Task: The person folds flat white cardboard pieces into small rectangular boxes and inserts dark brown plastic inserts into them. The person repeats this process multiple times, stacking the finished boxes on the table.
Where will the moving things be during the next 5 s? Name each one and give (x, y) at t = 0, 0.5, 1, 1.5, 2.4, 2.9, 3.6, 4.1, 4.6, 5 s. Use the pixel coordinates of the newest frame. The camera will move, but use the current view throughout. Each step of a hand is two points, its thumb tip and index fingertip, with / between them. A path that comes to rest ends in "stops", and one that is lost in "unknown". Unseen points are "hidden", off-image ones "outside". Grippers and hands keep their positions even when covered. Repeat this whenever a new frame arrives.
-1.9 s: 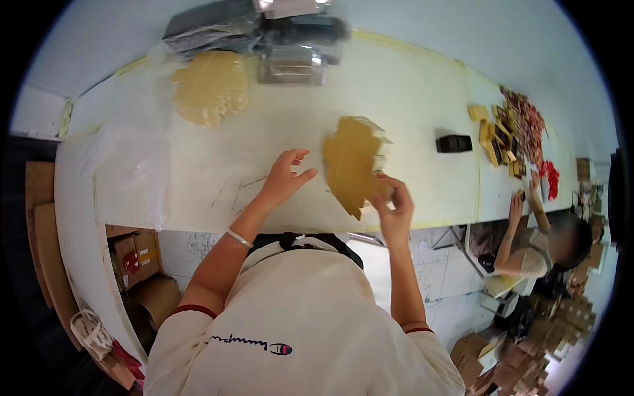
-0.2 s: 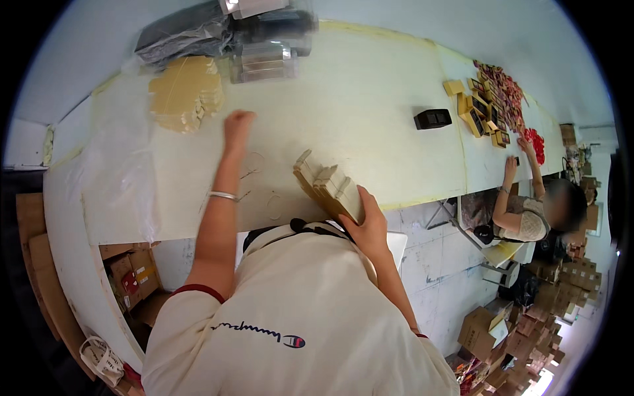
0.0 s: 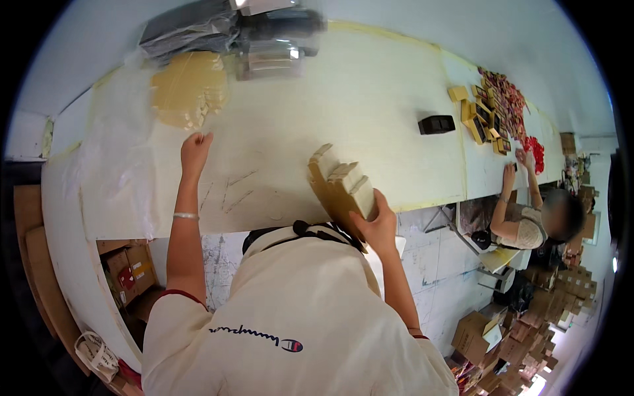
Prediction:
stack of flat white-and-gold cardboard blanks: (342, 193) (380, 149) (382, 159) stops
clear plastic bag: (188, 29) (188, 29) (188, 29) (188, 29) (169, 14) (293, 153) (308, 205) (311, 142) (331, 141) (314, 127)
tall stack of dark brown plastic inserts: (188, 27) (188, 27) (188, 27) (188, 27) (166, 9) (285, 133) (314, 208) (340, 227) (334, 198) (322, 139)
left hand: (210, 133)/(202, 148) (178, 182)/(176, 188) (208, 161)/(205, 162) (194, 67)/(186, 67) (134, 4)/(132, 11) (273, 183)/(272, 181) (288, 200)/(294, 175) (199, 88)/(212, 72) (283, 228)/(283, 171) (323, 163)/(312, 149)
right hand: (353, 214)/(372, 189) (383, 191)/(382, 172) (380, 225)/(392, 212) (375, 173)/(378, 160) (265, 105)/(260, 90) (302, 148)/(310, 117) (368, 195)/(353, 193) (388, 213)/(396, 196) (367, 206)/(371, 182) (344, 133)/(344, 127)

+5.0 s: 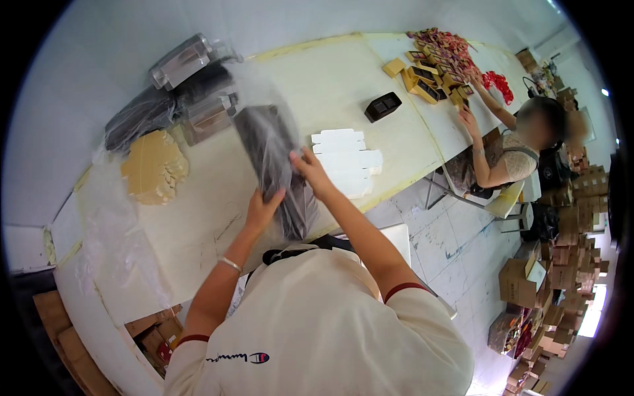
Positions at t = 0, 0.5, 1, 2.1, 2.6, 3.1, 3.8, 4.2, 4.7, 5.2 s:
clear plastic bag: (274, 158) (314, 126) (293, 90) (112, 228) stops
tall stack of dark brown plastic inserts: (276, 168) (321, 123) (315, 115) (315, 115) (315, 115) (315, 115) (318, 121) (329, 104) (351, 85) (350, 86)
short stack of dark brown plastic inserts: hidden hidden hidden (206, 160) (209, 160) (220, 176) (253, 154) (271, 139) (300, 109) (316, 158)
left hand: (284, 190)/(274, 181) (337, 109)/(316, 105) (264, 40)/(265, 44) (95, 309)/(96, 313) (206, 174)/(188, 160) (223, 191)/(210, 165) (265, 155)/(240, 146) (284, 145)/(259, 132) (306, 112)/(285, 103) (306, 160)/(301, 154)
right hand: (290, 156)/(293, 149) (330, 123)/(312, 120) (327, 118)/(311, 129) (272, 192)/(284, 176) (262, 198)/(271, 186) (255, 197)/(260, 179) (346, 119)/(354, 93) (345, 102)/(337, 80) (340, 91)/(329, 67) (374, 65)/(370, 50)

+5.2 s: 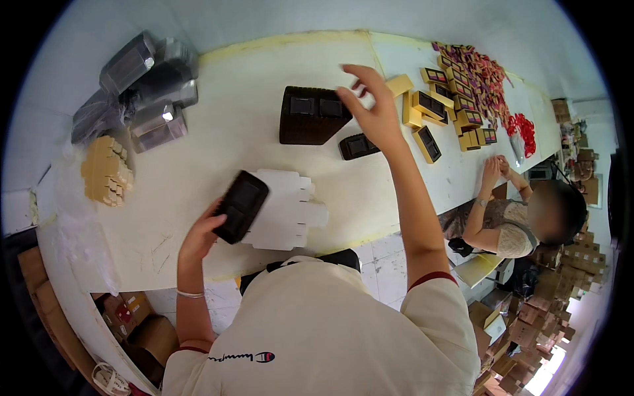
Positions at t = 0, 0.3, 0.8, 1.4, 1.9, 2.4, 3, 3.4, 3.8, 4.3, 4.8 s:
stack of flat white-and-gold cardboard blanks: (280, 209) (280, 209) (277, 207) (275, 208) (288, 213) (283, 226) stops
short stack of dark brown plastic inserts: (241, 206) (331, 211) (354, 175) (349, 170) stops
left hand: (223, 214)/(231, 194) (310, 180)/(321, 190) (241, 219)/(230, 199) (249, 237)/(234, 218) (260, 227)/(236, 210) (297, 233)/(290, 223) (277, 223)/(273, 218) (286, 233)/(282, 225) (283, 231)/(281, 225) (282, 215)/(278, 214) (288, 234)/(272, 216)
right hand: (334, 101)/(337, 74) (339, 228)/(356, 183) (356, 190)/(369, 176) (306, 247)/(302, 228) (317, 225)/(313, 210) (319, 216)/(313, 209) (302, 218)/(302, 212) (304, 229)/(299, 219) (306, 227)/(300, 219) (296, 214)/(298, 211) (304, 232)/(306, 228)

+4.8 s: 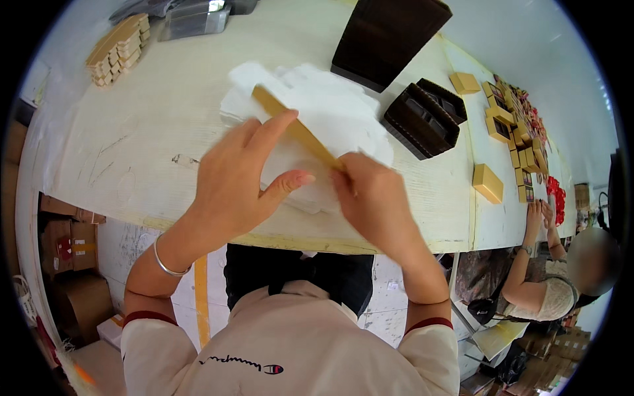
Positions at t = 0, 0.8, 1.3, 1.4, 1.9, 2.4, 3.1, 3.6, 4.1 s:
white-and-gold cardboard box blank: (312, 119) (302, 170) (299, 150) (300, 150) (297, 138) (295, 153) (299, 153) (304, 149) (295, 141)
left hand: (303, 165)/(289, 119) (298, 143)/(321, 121) (290, 185)/(288, 170) (292, 190)/(288, 176) (282, 163)/(279, 156) (264, 138)/(280, 115) (266, 209)/(277, 184) (295, 194)/(286, 181) (294, 177)/(282, 174)
right hand: (327, 185)/(334, 181) (333, 208)/(330, 193) (322, 181)/(324, 162) (325, 192)/(324, 175) (328, 158)/(322, 159) (315, 187)/(310, 178) (304, 191)/(313, 185) (303, 191)/(308, 180) (317, 230)/(307, 192)

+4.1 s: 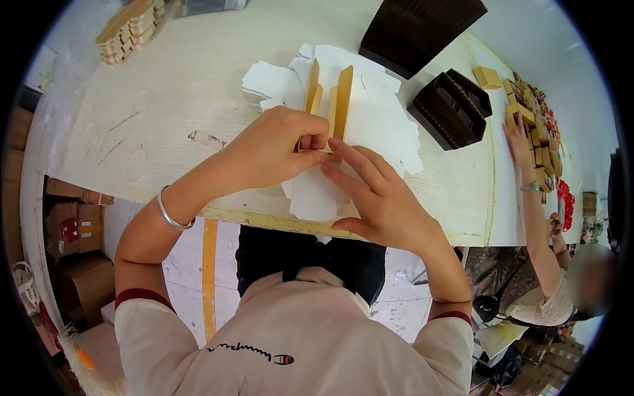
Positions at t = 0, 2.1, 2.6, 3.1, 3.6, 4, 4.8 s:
white-and-gold cardboard box blank: (325, 121) (328, 151) (326, 136) (316, 124) (319, 119) (320, 110) (322, 117)
left hand: (322, 159)/(309, 155) (293, 162)/(294, 148) (308, 172)/(312, 155) (311, 172)/(308, 160) (322, 166)/(319, 157) (312, 158)/(308, 153) (318, 165)/(308, 157)
right hand: (342, 215)/(336, 175) (340, 193)/(342, 169) (384, 186)/(365, 165) (343, 171)/(345, 158) (348, 175)/(344, 150) (351, 197)/(337, 176) (334, 167)/(328, 158)

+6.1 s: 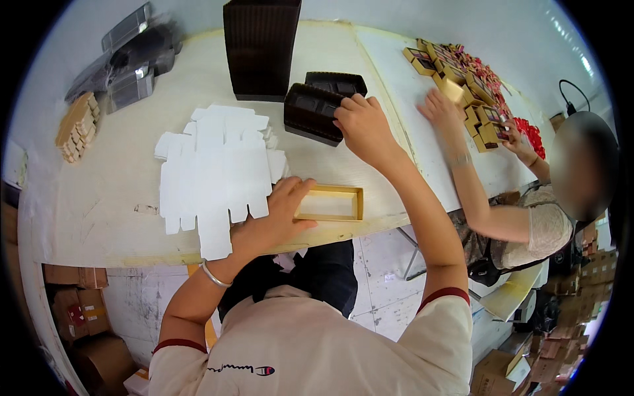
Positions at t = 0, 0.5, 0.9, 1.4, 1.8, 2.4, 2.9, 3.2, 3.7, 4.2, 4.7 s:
stack of flat white-and-gold cardboard blanks: (220, 170) (220, 170) (220, 170) (220, 170) (220, 170) (220, 170) (220, 170) (199, 159) (164, 153) (169, 145) (169, 145)
white-and-gold cardboard box blank: (325, 203) (321, 194) (322, 205) (322, 208) (317, 204) (334, 195) (402, 149) stops
white-and-gold cardboard box blank: hidden hidden hidden hidden hidden hidden (209, 173) (202, 165) (178, 164) (217, 217) (279, 205)
dark brown plastic insert: (318, 103) (373, 94) (353, 209) (324, 203) (317, 200) (334, 191) (405, 146) stops
left hand: (310, 221)/(308, 183) (304, 216)/(306, 170) (314, 225)/(319, 176) (316, 225)/(319, 173) (312, 226)/(329, 175) (332, 244)/(345, 201) (187, 202)/(179, 152) (175, 155)/(165, 131) (168, 225)/(160, 169) (195, 281)/(193, 229) (289, 258)/(286, 237)
right hand: (337, 125)/(342, 121) (395, 116)/(394, 126) (363, 189)/(361, 196) (344, 235)/(339, 209) (357, 221)/(334, 204) (352, 218)/(354, 194) (332, 191)/(332, 151) (235, 189)/(232, 143) (229, 179)/(204, 141) (266, 201)/(255, 194) (329, 248)/(317, 231)

